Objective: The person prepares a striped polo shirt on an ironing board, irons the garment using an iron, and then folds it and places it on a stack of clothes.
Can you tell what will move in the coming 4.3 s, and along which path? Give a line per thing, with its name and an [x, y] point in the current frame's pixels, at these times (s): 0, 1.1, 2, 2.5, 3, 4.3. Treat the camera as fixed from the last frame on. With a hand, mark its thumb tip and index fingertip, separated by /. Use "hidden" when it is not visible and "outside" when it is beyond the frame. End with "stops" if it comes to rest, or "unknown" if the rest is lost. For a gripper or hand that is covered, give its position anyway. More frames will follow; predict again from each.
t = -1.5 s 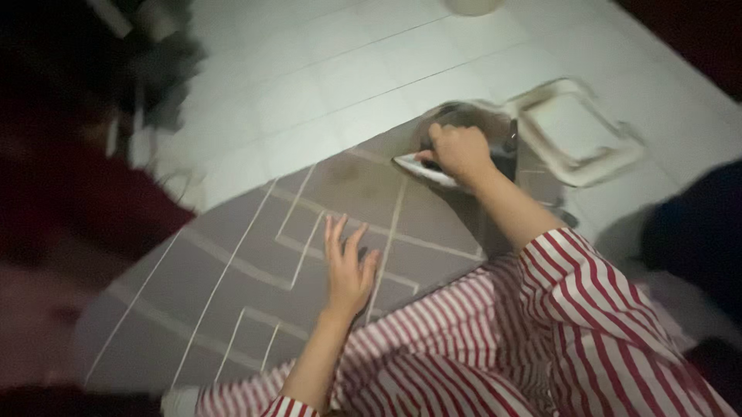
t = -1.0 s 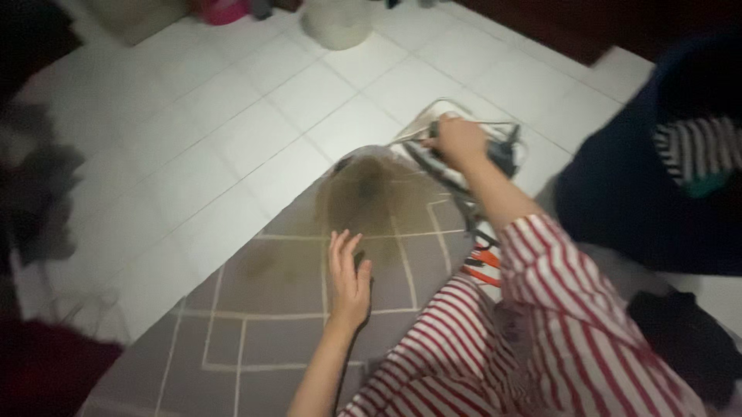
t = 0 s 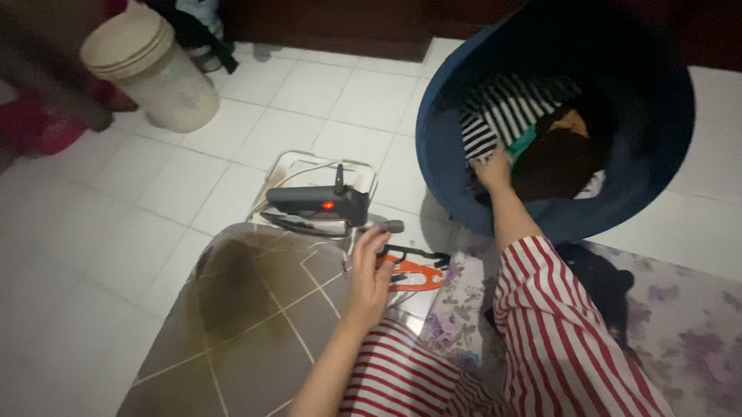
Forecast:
black-and-white striped polo shirt: [510, 114] [305, 346] outside outside outside outside
left hand: [386, 260]/[385, 235] outside/[164, 374] outside outside outside outside
right hand: [471, 160]/[498, 132] outside outside outside outside outside

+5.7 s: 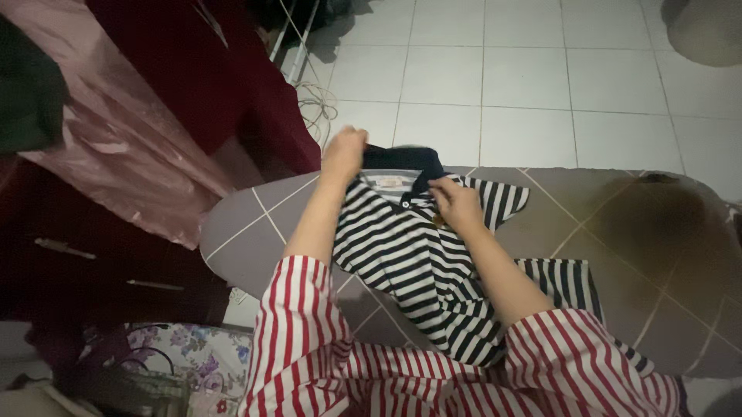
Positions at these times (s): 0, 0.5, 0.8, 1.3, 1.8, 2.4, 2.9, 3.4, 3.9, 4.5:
black-and-white striped polo shirt: [431, 257] [428, 261] [433, 261] [459, 278] [696, 157] [444, 235] [442, 226] [445, 221] [497, 168] [468, 266]
left hand: [359, 146]/[362, 146] [385, 180]/[395, 173] [373, 150]/[370, 138] [376, 230]/[382, 218] outside [338, 275]/[331, 256] [351, 299]/[356, 286] [300, 249]/[301, 241] [265, 193]/[258, 184] [304, 367]/[322, 356]
right hand: [432, 190]/[433, 183] [435, 191]/[437, 185] [438, 192]/[441, 180] [524, 224]/[537, 213] outside [545, 270]/[561, 252] [626, 287]/[631, 284] [633, 289]/[630, 282] outside [684, 399]/[683, 397]

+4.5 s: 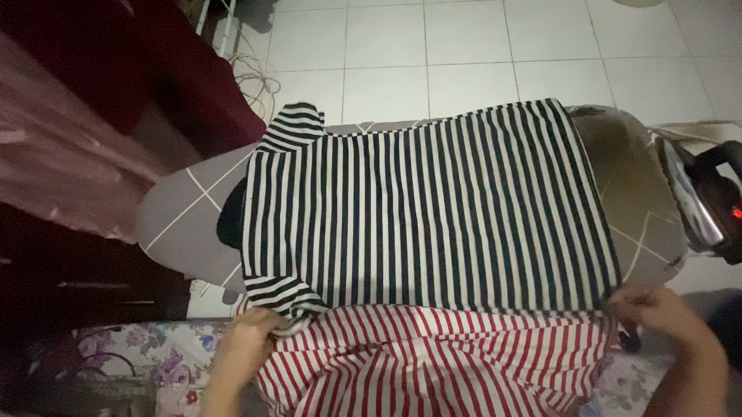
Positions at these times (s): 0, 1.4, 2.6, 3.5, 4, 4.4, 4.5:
dark grey electric iron: [707, 199] [707, 199] [682, 156] [562, 129] [420, 160] [329, 177] [316, 177]
left hand: [266, 331]/[283, 319] [237, 218]/[222, 212] [323, 178]/[305, 153] [236, 195]/[230, 199] [221, 192]/[227, 180] [229, 217]/[224, 198] [237, 231]/[229, 205]
right hand: [615, 304]/[615, 304] [604, 198]/[621, 200] [687, 148]/[702, 158] [519, 148]/[543, 115] [391, 179]/[411, 149] [292, 182]/[310, 159] [282, 184]/[298, 161]

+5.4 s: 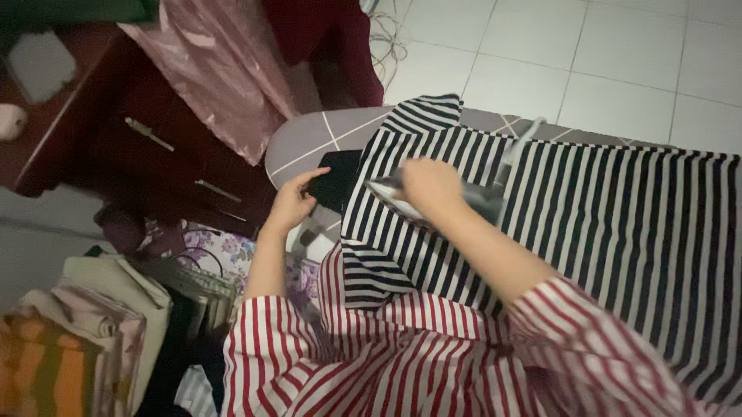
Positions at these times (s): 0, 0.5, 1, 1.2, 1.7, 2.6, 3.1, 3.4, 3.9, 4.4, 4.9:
dark grey electric iron: [438, 199] [420, 240] [614, 231] [657, 239] outside outside outside outside outside [642, 251] [545, 212]
black-and-white striped polo shirt: [545, 232] [545, 232] [545, 232] [545, 232] [545, 232] [537, 224] [544, 232] [545, 241] [529, 250] stops
left hand: [311, 206]/[328, 173] [322, 240]/[314, 230] [376, 211]/[374, 195] [443, 193]/[439, 162] [460, 180]/[451, 150] [406, 94]/[411, 77] [371, 170]/[371, 164] [346, 172]/[362, 166] [374, 154]/[381, 145] [365, 153]/[369, 138] [378, 187]/[364, 154]
right hand: [394, 199]/[410, 182] [383, 242]/[394, 232] [552, 211]/[579, 203] [603, 211]/[636, 204] outside [732, 176]/[733, 169] outside outside outside [590, 242]/[623, 231] [506, 210]/[541, 196]

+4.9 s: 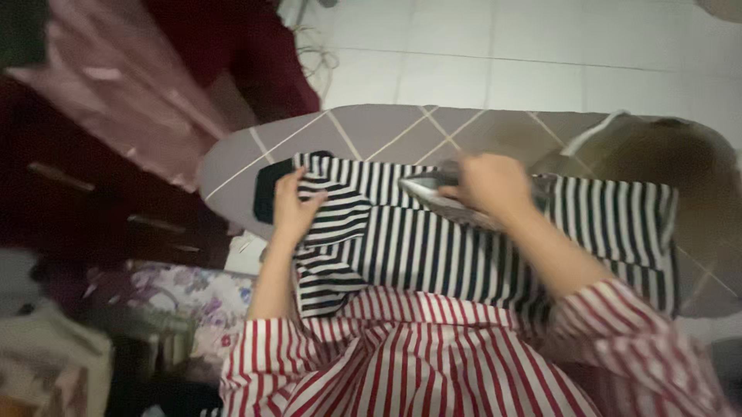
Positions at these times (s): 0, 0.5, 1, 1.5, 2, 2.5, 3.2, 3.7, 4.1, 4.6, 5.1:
dark grey electric iron: [475, 195] [409, 198] [568, 220] [719, 162] [728, 169] [728, 169] [728, 169] [728, 169] [703, 162] [587, 192] [595, 228]
black-and-white striped polo shirt: [464, 241] [464, 241] [464, 241] [467, 219] [474, 218] [466, 223] [465, 224] [463, 205] [451, 205] stops
left hand: [323, 198]/[302, 168] [311, 254]/[283, 242] [294, 274]/[303, 258] [295, 269]/[298, 252] [296, 270]/[296, 260] [291, 271]/[291, 260] [290, 269]/[291, 261] [299, 162]/[298, 162] [313, 169]/[296, 167] [293, 183]/[282, 180] [296, 196]/[286, 187]
right hand: [442, 199]/[472, 181] [376, 209]/[390, 188] [528, 222]/[564, 214] [699, 168]/outside [653, 317]/[654, 313] [641, 333]/[644, 338] [659, 343]/[662, 324] [671, 213]/[680, 210] [691, 180]/[726, 158] [569, 198]/[618, 188] [562, 232]/[608, 219]

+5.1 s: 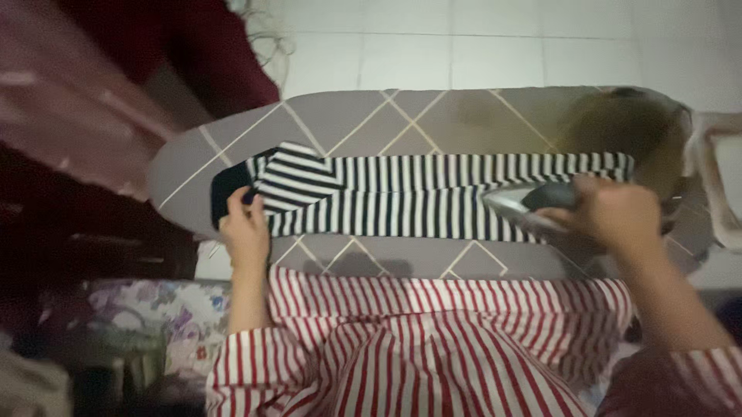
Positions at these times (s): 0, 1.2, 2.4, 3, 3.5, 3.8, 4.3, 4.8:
dark grey electric iron: [568, 211] [520, 165] [454, 102] [405, 204] [348, 177] [415, 136] [513, 107] [513, 107]
black-and-white striped polo shirt: [423, 197] [433, 191] [425, 191] [425, 191] [425, 191] [425, 191] [425, 191] [396, 191]
left hand: [260, 200]/[247, 191] [287, 147]/[286, 146] [274, 194]/[266, 188] [257, 196]/[248, 187] [246, 224]/[246, 221] [319, 197]/[305, 174] [341, 197]/[324, 169] [436, 178]/[441, 161]
right hand: [536, 217]/[581, 200] [309, 158]/[314, 142] [449, 125]/[451, 99] [372, 214]/[400, 193] [309, 185]/[336, 168] [390, 149]/[420, 131] [592, 167]/[630, 165] [498, 206]/[518, 184]

